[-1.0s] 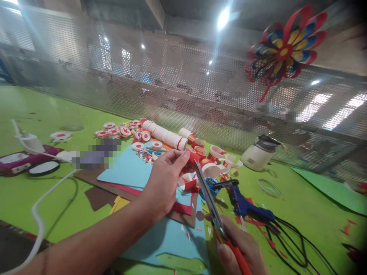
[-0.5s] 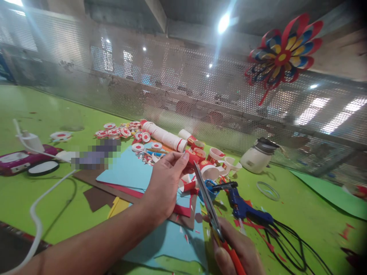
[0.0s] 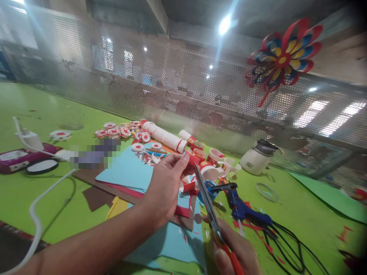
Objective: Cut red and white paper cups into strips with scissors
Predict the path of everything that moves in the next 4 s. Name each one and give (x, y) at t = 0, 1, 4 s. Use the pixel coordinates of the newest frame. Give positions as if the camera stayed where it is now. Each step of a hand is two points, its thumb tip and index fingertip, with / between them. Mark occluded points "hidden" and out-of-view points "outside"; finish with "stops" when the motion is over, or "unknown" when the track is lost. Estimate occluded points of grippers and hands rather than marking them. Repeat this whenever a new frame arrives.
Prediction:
right hand: (216, 251)/(201, 212) (215, 249)/(201, 214) (218, 245)/(200, 227)

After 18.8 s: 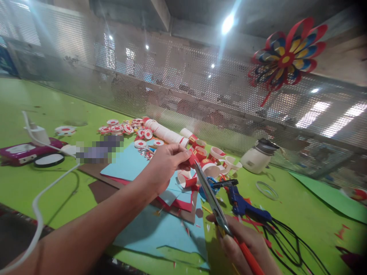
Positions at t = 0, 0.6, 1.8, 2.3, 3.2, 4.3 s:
right hand: (221, 238)/(209, 219) (219, 236)/(207, 218) (218, 233)/(206, 221) (219, 233)/(201, 221) (217, 234)/(201, 223) (215, 231)/(202, 226)

